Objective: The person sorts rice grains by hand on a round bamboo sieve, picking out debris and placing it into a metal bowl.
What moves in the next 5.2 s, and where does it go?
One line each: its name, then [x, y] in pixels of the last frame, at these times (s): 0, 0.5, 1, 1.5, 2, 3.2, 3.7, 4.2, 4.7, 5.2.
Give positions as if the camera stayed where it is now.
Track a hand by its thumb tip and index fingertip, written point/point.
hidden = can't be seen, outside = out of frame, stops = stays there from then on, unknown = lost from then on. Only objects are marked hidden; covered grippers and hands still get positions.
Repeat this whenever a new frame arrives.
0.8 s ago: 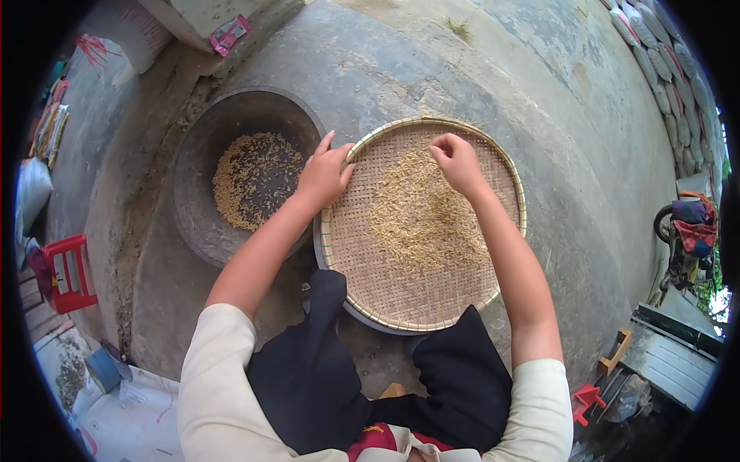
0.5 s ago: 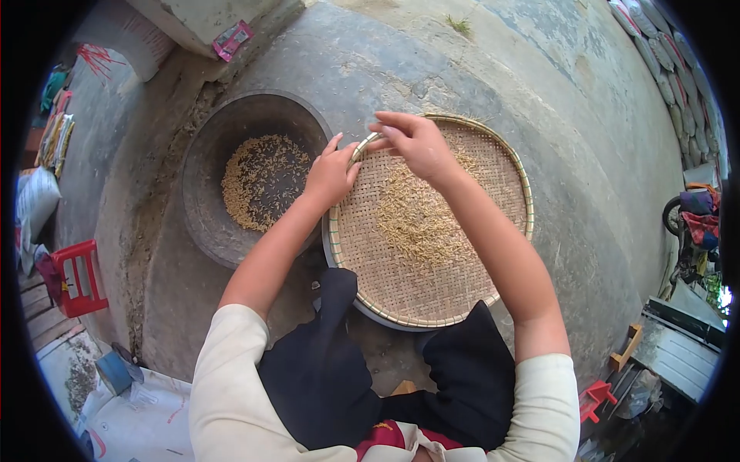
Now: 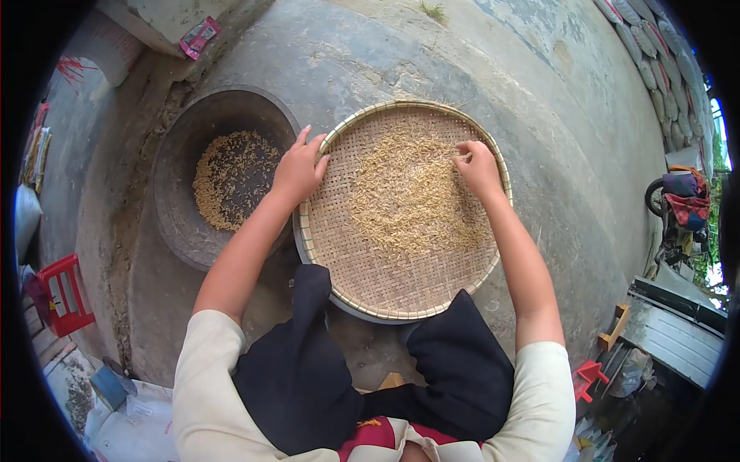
left hand: [326, 157]/[323, 135] [325, 158]/[321, 138] [325, 158]/[320, 139] [324, 157]/[321, 139] [325, 156]/[322, 140] [325, 158]/[321, 139] [334, 169]/[331, 161] stops
right hand: [453, 159]/[459, 148] [434, 145]/[440, 145] [399, 134]/[401, 132] [420, 129]/[422, 121] [440, 148]/[447, 142] [382, 162]/[386, 152] [373, 169]/[378, 166] [322, 142]/[312, 126] [364, 174]/[369, 166] [340, 162]/[344, 160]

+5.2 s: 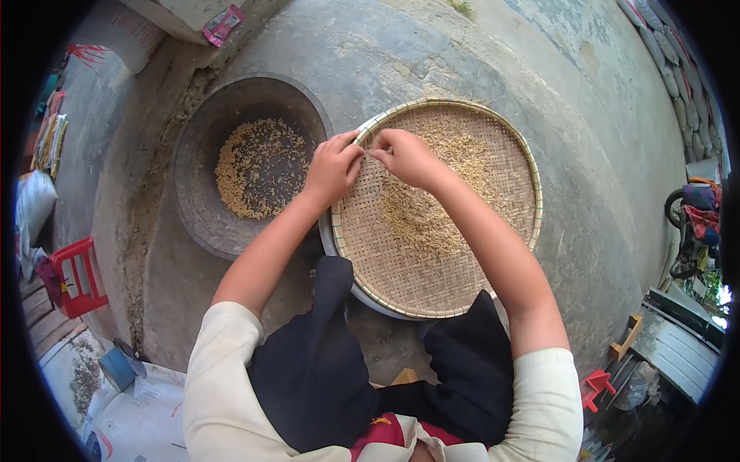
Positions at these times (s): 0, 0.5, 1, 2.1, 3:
left hand: [359, 159]/[360, 153] [359, 160]/[359, 154] [359, 160]/[362, 154] [382, 182]/[394, 167] [313, 136]/[309, 131]
right hand: [374, 156]/[377, 153] [399, 168]/[400, 160] [397, 184]/[400, 179] [471, 177]/[468, 173] [535, 229]/[528, 226]

